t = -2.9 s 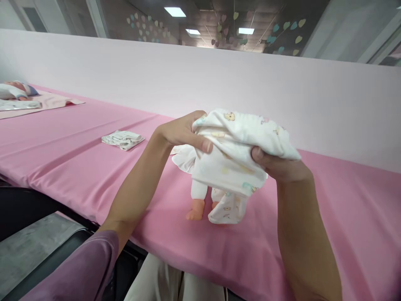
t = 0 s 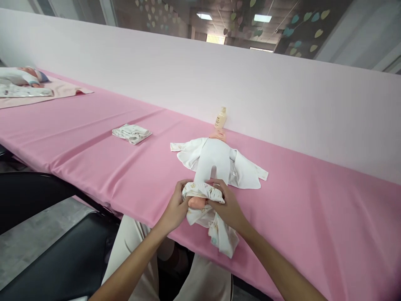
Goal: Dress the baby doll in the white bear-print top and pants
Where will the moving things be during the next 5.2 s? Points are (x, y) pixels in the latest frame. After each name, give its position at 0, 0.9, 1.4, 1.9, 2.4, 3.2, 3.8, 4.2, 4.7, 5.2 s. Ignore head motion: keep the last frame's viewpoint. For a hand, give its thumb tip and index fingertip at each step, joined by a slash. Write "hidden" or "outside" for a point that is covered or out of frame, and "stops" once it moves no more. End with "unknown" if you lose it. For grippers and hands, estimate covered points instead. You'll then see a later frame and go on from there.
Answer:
white bear-print pants: (210, 213) (215, 210) (217, 208) (216, 203) (216, 200) (219, 196) (221, 198) (222, 196) (222, 194) (225, 208)
left hand: (194, 192)/(194, 183) (216, 186)/(214, 186) (226, 195)/(221, 194) (221, 190)/(222, 191) (216, 193)/(222, 194) (211, 200)/(221, 200) (215, 199)/(221, 200) (209, 201)/(219, 201) (208, 205)/(223, 203) (220, 204)/(223, 198)
right hand: (208, 199)/(206, 182) (224, 192)/(220, 193) (233, 198)/(229, 198) (222, 217)/(217, 205) (224, 214)/(219, 207) (228, 201)/(217, 195) (229, 204)/(220, 199) (233, 205)/(221, 203) (231, 209)/(223, 202) (221, 212)/(224, 204)

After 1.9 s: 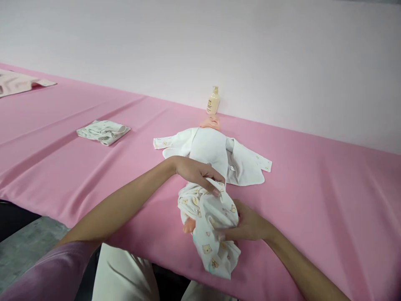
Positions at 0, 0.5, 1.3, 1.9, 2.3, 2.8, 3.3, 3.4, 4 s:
white bear-print pants: (210, 220) (210, 214) (214, 207) (218, 209) (218, 207) (218, 205) (223, 220) (225, 225) (227, 225)
left hand: (215, 204)/(218, 201) (209, 208)/(218, 204) (204, 216)/(217, 211) (209, 214)/(218, 211) (200, 218)/(214, 213) (198, 231)/(219, 219) (216, 217)/(220, 207) (218, 219)/(221, 207) (213, 222)/(217, 209)
right hand: (220, 239)/(212, 218) (221, 233)/(215, 221) (227, 214)/(213, 202) (228, 218)/(216, 207) (233, 222)/(218, 214) (231, 227)/(221, 213) (219, 228)/(223, 214) (225, 233)/(227, 228) (236, 227)/(231, 223)

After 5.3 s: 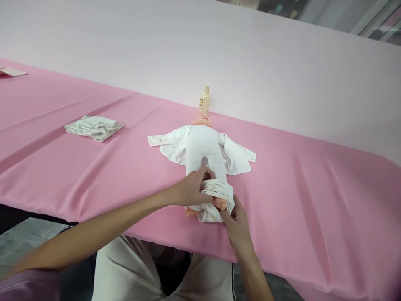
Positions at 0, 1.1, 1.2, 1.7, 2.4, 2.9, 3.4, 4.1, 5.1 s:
white bear-print pants: (215, 197) (207, 190) (207, 189) (207, 186) (209, 175) (209, 177) (208, 178) (208, 176) (208, 179)
baby doll: (204, 146) (205, 131) stops
left hand: (215, 201)/(214, 181) (194, 176)/(189, 175) (195, 175)/(192, 177) (193, 158)/(198, 170) (209, 152)/(204, 148) (207, 146)/(200, 154) (199, 151)/(185, 155) (194, 158)/(188, 156) unknown
right hand: (220, 204)/(220, 193) (218, 171)/(223, 179) (220, 169)/(219, 177) (220, 161)/(213, 170) (204, 140)/(212, 153) (213, 147)/(212, 145) (210, 158)/(216, 156) (222, 150)/(216, 156) (220, 149)/(210, 155)

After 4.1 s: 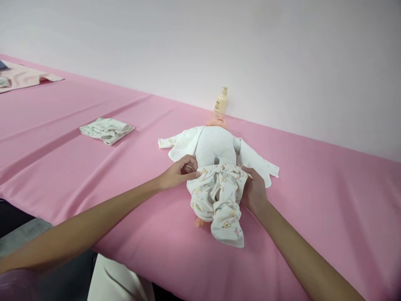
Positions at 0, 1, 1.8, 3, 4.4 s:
white bear-print pants: (218, 196) (218, 201) (211, 185) (212, 184) (213, 180)
baby doll: (216, 146) (217, 145) (215, 144) (217, 143) (219, 130)
right hand: (238, 165)/(230, 172) (235, 164)/(223, 169) (234, 144)/(229, 150) (232, 145)/(229, 155) (229, 134)/(233, 141)

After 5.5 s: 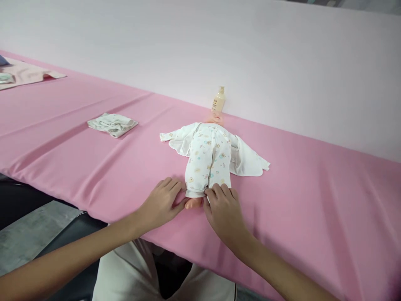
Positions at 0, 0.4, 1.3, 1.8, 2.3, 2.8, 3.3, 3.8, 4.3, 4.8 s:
white bear-print pants: (209, 161) (207, 172) (215, 171) (207, 175) stops
white bear-print top: (239, 156) (239, 156) (239, 156) (239, 156) (239, 151) (238, 150) (240, 152) (240, 158) (239, 148) (212, 140)
left hand: (184, 200)/(182, 197) (174, 210)/(171, 213) (205, 211)/(205, 209) (184, 169)/(186, 164) (194, 161)/(193, 161) (187, 164)/(190, 167) (182, 162)/(184, 161) (173, 146)/(165, 147) (188, 132)/(183, 133) (194, 144)/(192, 144)
right hand: (207, 198)/(205, 198) (206, 212)/(206, 215) (234, 208)/(234, 205) (239, 189)/(236, 186) (227, 173)/(223, 166) (228, 172)/(224, 173) (239, 175)/(234, 175) (255, 175)/(264, 178) (250, 148)/(253, 151) (228, 151)/(226, 151)

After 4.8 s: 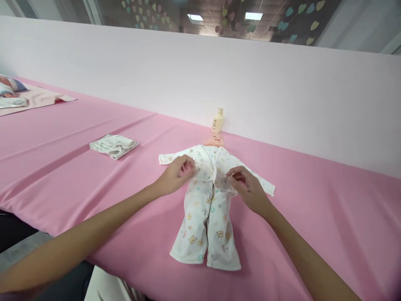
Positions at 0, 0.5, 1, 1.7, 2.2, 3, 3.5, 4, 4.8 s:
white bear-print top: (213, 166) (205, 166) (212, 165) (213, 167) (214, 167) (214, 172) stops
left hand: (195, 169)/(192, 168) (201, 142)/(204, 143) (210, 147)/(210, 145) (190, 182)/(184, 185) (192, 179)/(194, 176) (214, 168)/(215, 165) (218, 164)/(214, 164) (221, 164)/(215, 165) (218, 165)/(209, 160)
right hand: (230, 177)/(228, 177) (207, 161)/(212, 164) (220, 172)/(228, 178) (231, 194)/(238, 204) (227, 193)/(225, 190) (218, 163)/(221, 166) (217, 167)/(220, 166) (222, 165)/(219, 165) (212, 166)/(219, 167)

